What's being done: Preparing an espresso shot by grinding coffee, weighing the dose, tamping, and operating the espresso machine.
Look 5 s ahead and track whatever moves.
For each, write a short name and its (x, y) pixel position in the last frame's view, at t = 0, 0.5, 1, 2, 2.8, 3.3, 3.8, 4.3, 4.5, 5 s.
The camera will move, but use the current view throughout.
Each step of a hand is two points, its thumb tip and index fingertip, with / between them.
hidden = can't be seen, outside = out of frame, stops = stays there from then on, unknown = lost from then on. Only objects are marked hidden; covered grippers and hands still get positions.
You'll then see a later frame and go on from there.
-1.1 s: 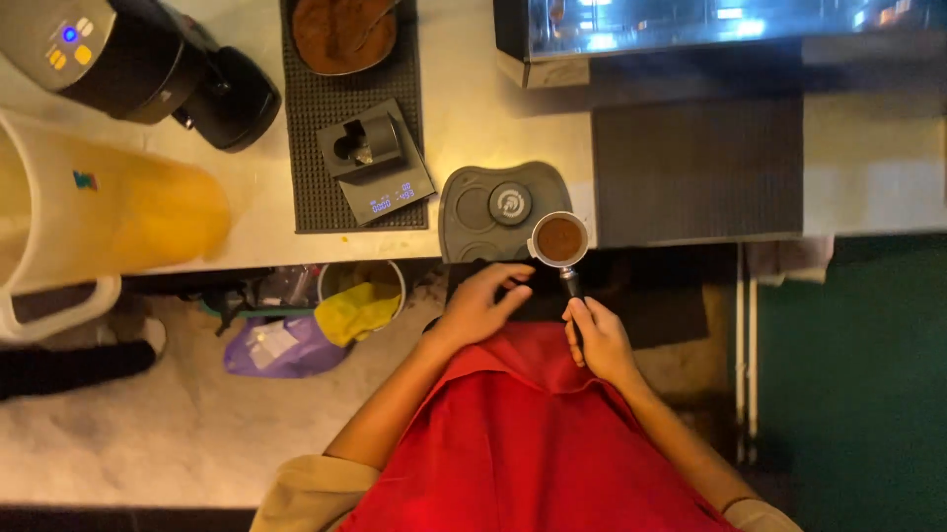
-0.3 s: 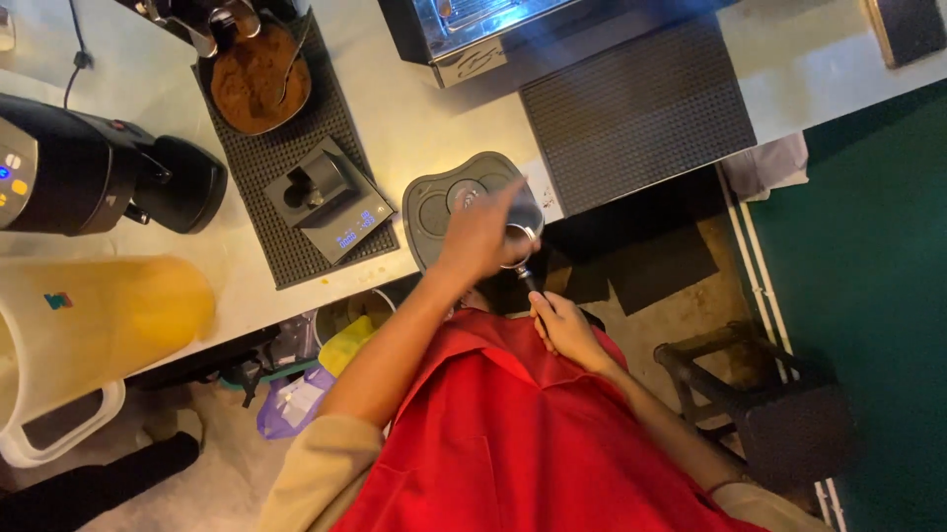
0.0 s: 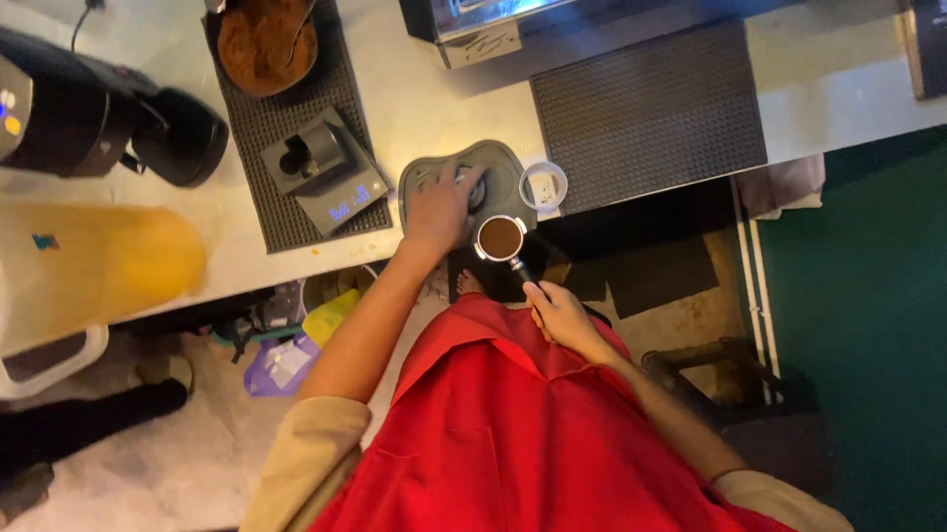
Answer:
portafilter with black handle: (507, 251) (513, 260) (518, 257) (409, 246) (158, 158) (147, 157) (208, 198) (556, 45) outside outside
round black coffee distributor: (469, 188) (497, 244) (504, 239) (469, 192) stops
left hand: (470, 225)/(480, 170) (493, 273)/(499, 221) (514, 269)/(510, 234) (395, 212)/(353, 194) (319, 251)/(285, 223) (316, 251)/(283, 223) (274, 260)/(271, 250) (553, 70)/outside (603, 79)/(577, 40) (616, 103)/(621, 97)
right hand: (530, 286)/(529, 310) (535, 283)/(538, 306) (537, 281)/(541, 303) (425, 266)/(449, 290) (161, 187)/(193, 195) (154, 194)/(188, 196) (254, 231)/(283, 247) (595, 107)/(577, 117) outside outside

